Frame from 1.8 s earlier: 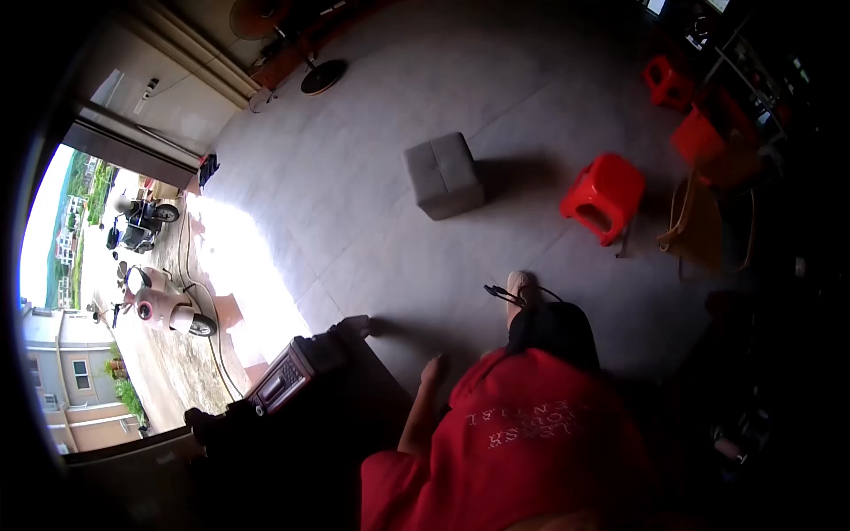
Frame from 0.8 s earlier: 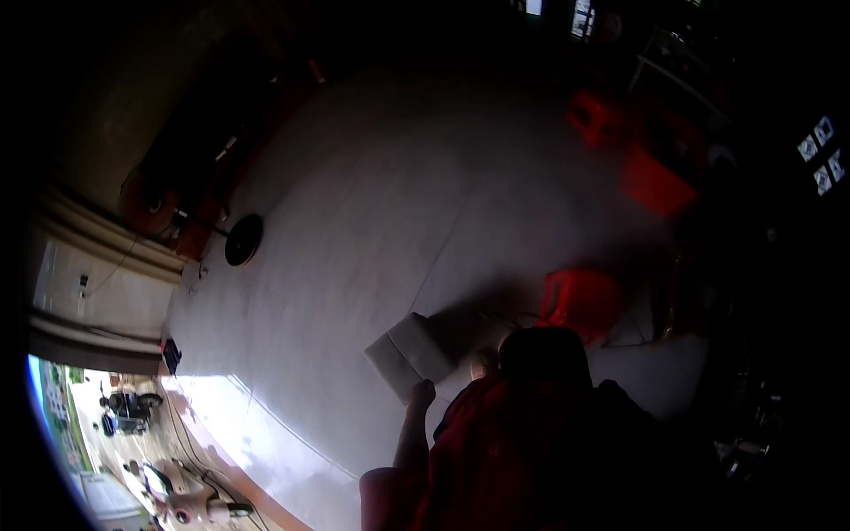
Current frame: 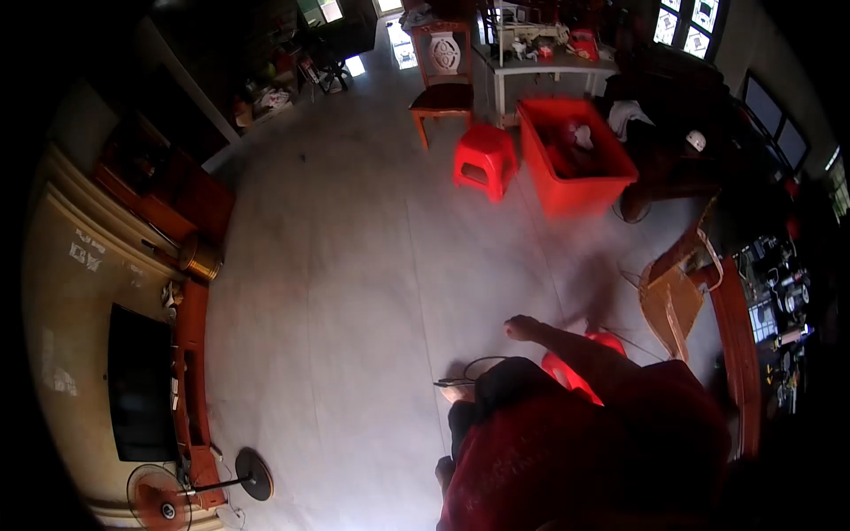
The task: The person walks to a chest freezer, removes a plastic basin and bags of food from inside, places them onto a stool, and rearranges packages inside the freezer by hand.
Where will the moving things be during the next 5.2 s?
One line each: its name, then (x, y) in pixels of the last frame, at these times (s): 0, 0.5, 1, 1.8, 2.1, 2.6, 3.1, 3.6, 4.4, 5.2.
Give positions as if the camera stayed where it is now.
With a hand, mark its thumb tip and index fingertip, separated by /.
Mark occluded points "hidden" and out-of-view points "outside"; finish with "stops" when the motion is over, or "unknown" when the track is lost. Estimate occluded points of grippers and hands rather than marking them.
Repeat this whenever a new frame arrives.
left hand: (451, 455)/(451, 456) (374, 366)/(376, 368) (357, 279)/(358, 282) (303, 189)/(304, 192) (311, 160)/(313, 164) (303, 149)/(304, 153) (310, 113)/(310, 115) (337, 90)/(337, 92) (357, 60)/(357, 61) (386, 40)/(386, 43)
right hand: (508, 335)/(509, 335) (535, 340)/(537, 341) (470, 246)/(474, 249) (417, 196)/(424, 199) (402, 174)/(408, 177) (362, 92)/(364, 93) (382, 123)/(384, 125) (391, 86)/(392, 88) (399, 73)/(400, 75) (434, 26)/(435, 27)

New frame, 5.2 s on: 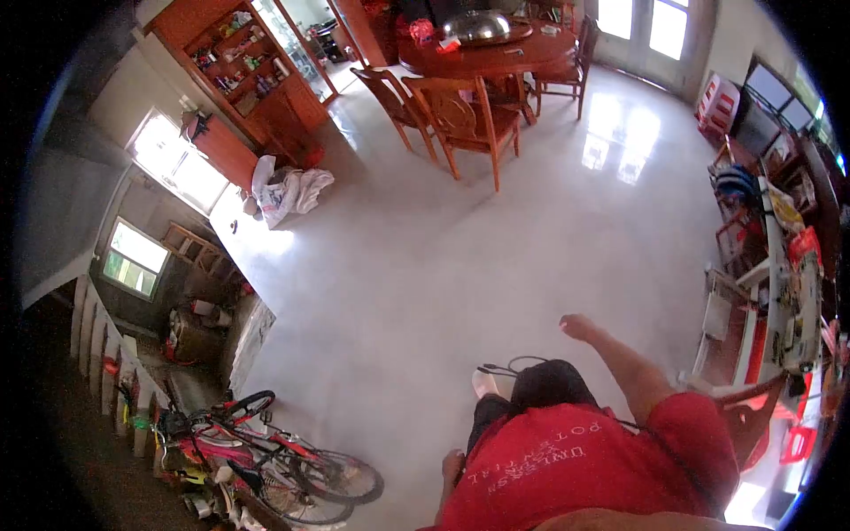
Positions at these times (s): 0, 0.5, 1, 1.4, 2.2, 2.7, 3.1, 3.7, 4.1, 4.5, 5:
left hand: (462, 451)/(462, 450) (425, 313)/(428, 312) (479, 242)/(478, 244) (513, 184)/(513, 186) (588, 107)/(587, 110) (620, 100)/(618, 103) (649, 81)/(649, 84) (673, 80)/(672, 82) (684, 80)/(683, 82) (704, 78)/(704, 80) (727, 95)/(727, 96)
right hand: (564, 328)/(564, 328) (594, 358)/(596, 363) (598, 251)/(599, 256) (611, 181)/(613, 188) (649, 176)/(649, 182) (689, 115)/(689, 119) (689, 147)/(689, 152) (722, 114)/(723, 117) (724, 117)/(725, 119) (728, 123)/(727, 124) (759, 124)/(759, 126)

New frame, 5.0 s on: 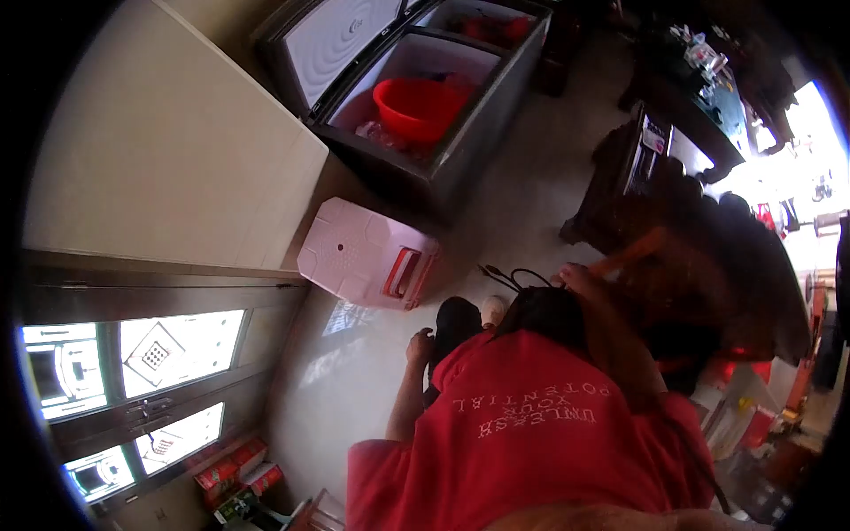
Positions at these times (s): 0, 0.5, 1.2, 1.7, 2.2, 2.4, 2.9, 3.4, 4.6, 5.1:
red plastic basin: (420, 109) (420, 109) (420, 109) (420, 106) (414, 110) (412, 98) (430, 45) (475, 6) (465, 20) (465, 20)
left hand: (432, 338)/(431, 331) (425, 197)/(424, 190) (444, 154)/(435, 151) (486, 184)/(474, 183) (499, 189)/(492, 192) (497, 199)/(490, 200) (493, 208)/(489, 208) (488, 194)/(483, 194) (402, 146)/(381, 152) (398, 149)/(376, 156)
right hand: (559, 278)/(559, 274) (573, 217)/(573, 220) (487, 73)/(486, 76) (456, 109)/(457, 111) (458, 116)/(457, 115) (460, 108)/(458, 106) (486, 44)/(487, 47) (509, 28)/(510, 26) (454, 89)/(450, 83) (382, 139)/(362, 124)

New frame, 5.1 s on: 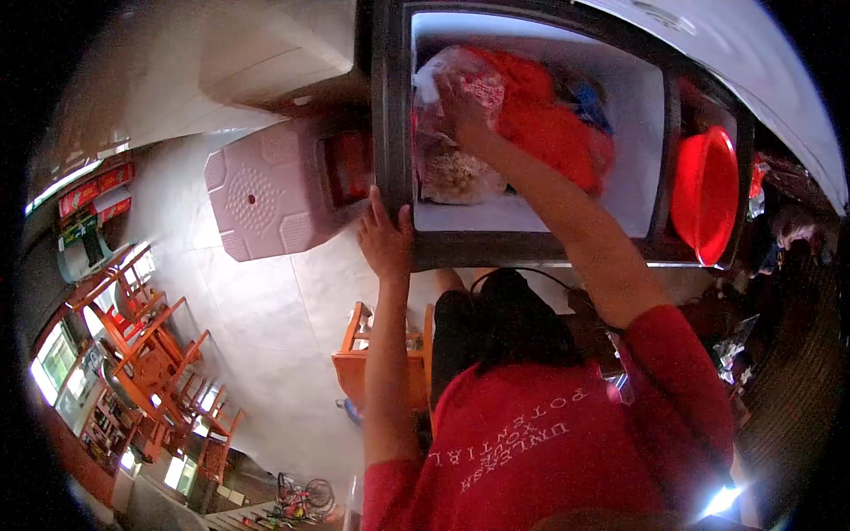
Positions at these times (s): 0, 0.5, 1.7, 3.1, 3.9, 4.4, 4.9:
clear bag of red-and-white food: (478, 97) (459, 105) (493, 140) (239, 210) (248, 218) (254, 206) (254, 206)
right hand: (437, 123)/(445, 78) (427, 146)/(426, 106) (569, 176)/(569, 160) (244, 208)/(242, 177) (245, 200)/(250, 180) (408, 100)/(410, 88) (460, 99)/(459, 85)

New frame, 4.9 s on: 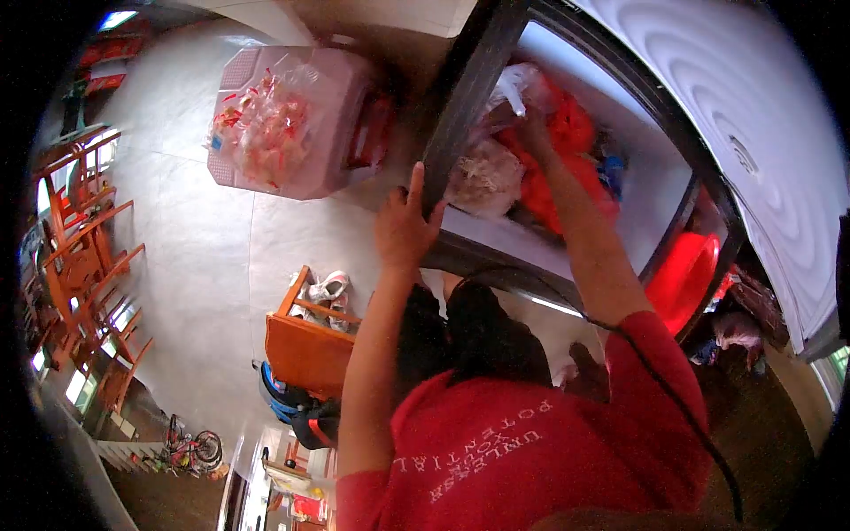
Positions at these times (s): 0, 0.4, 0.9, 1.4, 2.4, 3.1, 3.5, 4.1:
clear bag of beige meatballs: (483, 178) (483, 178) (483, 178) (483, 178) (483, 178) (483, 178) (482, 179) (552, 209)
left hand: (443, 203)/(418, 163) (440, 204)/(416, 163) (431, 213)/(406, 170) (346, 219)/(346, 203) (346, 259)/(347, 252) (405, 281)/(402, 273) stops
right hand: (515, 115)/(520, 102) (512, 129)/(518, 121) (419, 136)/(425, 115) (198, 130)/(204, 128) (513, 138)/(522, 135) (504, 174)/(509, 165) (503, 175)/(500, 170) (580, 222)/(582, 216)

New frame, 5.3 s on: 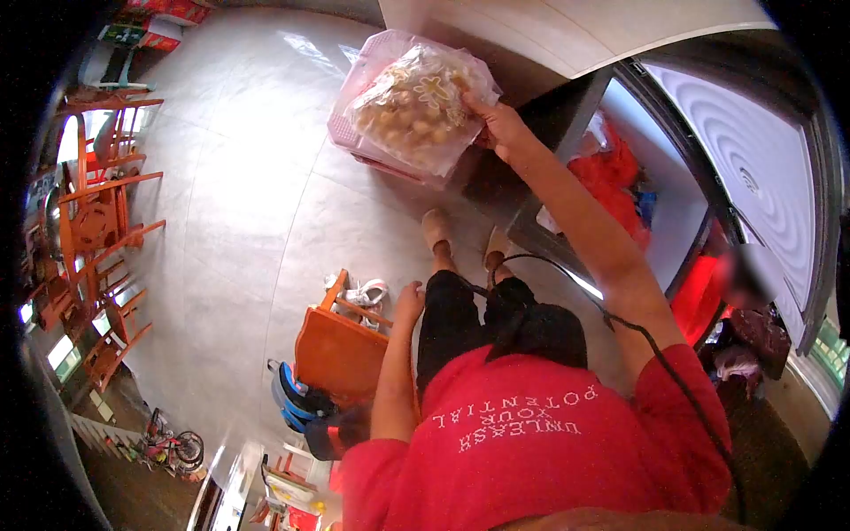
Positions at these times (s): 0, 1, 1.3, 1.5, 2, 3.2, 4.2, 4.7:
left hand: (423, 288)/(420, 282) (438, 281)/(435, 274) (437, 281)/(434, 275) (442, 277)/(439, 269) (500, 224)/(498, 217) (546, 201)/(529, 190) stops
right hand: (466, 93)/(461, 95) (457, 121)/(452, 118) (462, 116)/(449, 122) (477, 126)/(462, 133) (583, 190)/(581, 188) (513, 200)/(510, 198) (514, 204)/(511, 201) (530, 214)/(524, 208)

